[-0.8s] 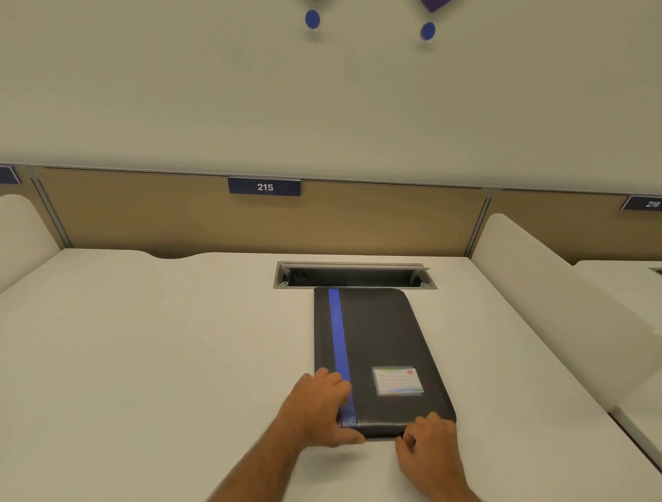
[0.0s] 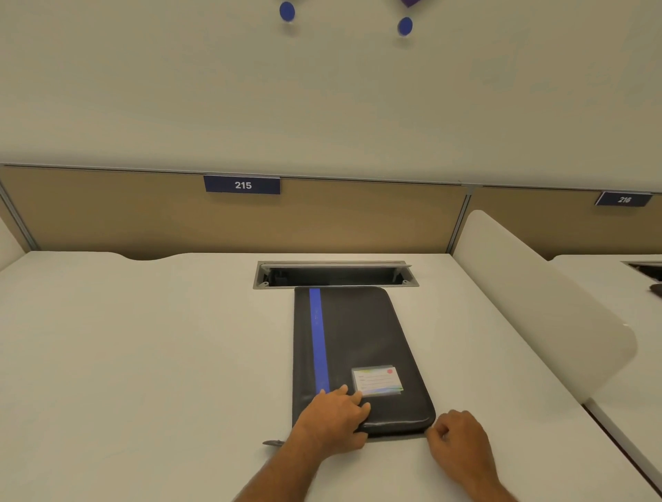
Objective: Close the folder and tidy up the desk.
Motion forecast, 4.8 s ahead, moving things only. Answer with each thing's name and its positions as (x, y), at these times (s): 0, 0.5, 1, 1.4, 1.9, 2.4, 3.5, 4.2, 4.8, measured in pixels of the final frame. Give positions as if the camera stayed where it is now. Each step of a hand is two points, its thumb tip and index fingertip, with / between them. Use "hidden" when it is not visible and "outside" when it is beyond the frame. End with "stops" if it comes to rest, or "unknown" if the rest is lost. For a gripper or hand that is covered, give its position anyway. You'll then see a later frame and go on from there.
black zip folder with blue stripe: (354, 355) (356, 355) (358, 353) (354, 352) (352, 350) (351, 347) (348, 342) (348, 339) (346, 336)
left hand: (363, 434)/(361, 406) (362, 432)/(358, 412) (372, 419)/(351, 403) (399, 384)/(373, 335) (401, 372)/(368, 347) (401, 369)/(368, 344) (377, 319)/(354, 289) (380, 320)/(356, 295) (376, 290)/(361, 282)
right hand: (430, 436)/(435, 445) (434, 395)/(439, 407) (423, 374)/(427, 381) (421, 380)/(420, 378) (419, 366)/(417, 366) (404, 327)/(402, 328) (399, 316)/(397, 317) (387, 293)/(385, 293) (378, 287)/(376, 288)

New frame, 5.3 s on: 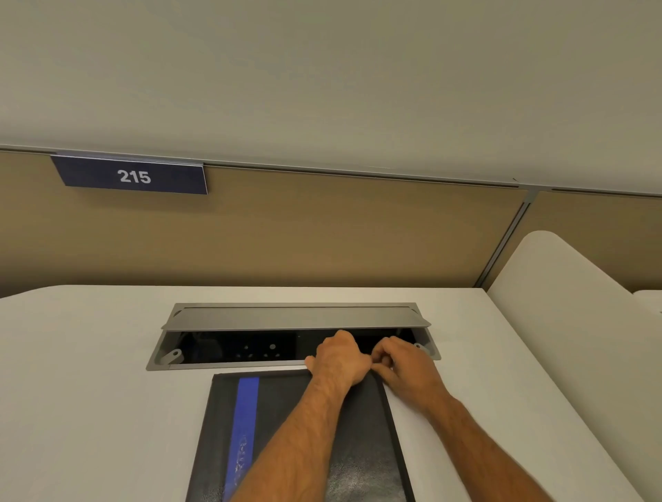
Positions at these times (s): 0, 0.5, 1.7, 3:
black zip folder with blue stripe: (300, 466) (297, 468) (308, 472) (308, 478)
left hand: (368, 356)/(355, 354) (362, 359)/(350, 351) (245, 353)/(232, 358) (211, 361)/(204, 371)
right hand: (370, 364)/(373, 362) (366, 377)/(369, 379) (372, 378)/(376, 382) (371, 378)/(376, 378)

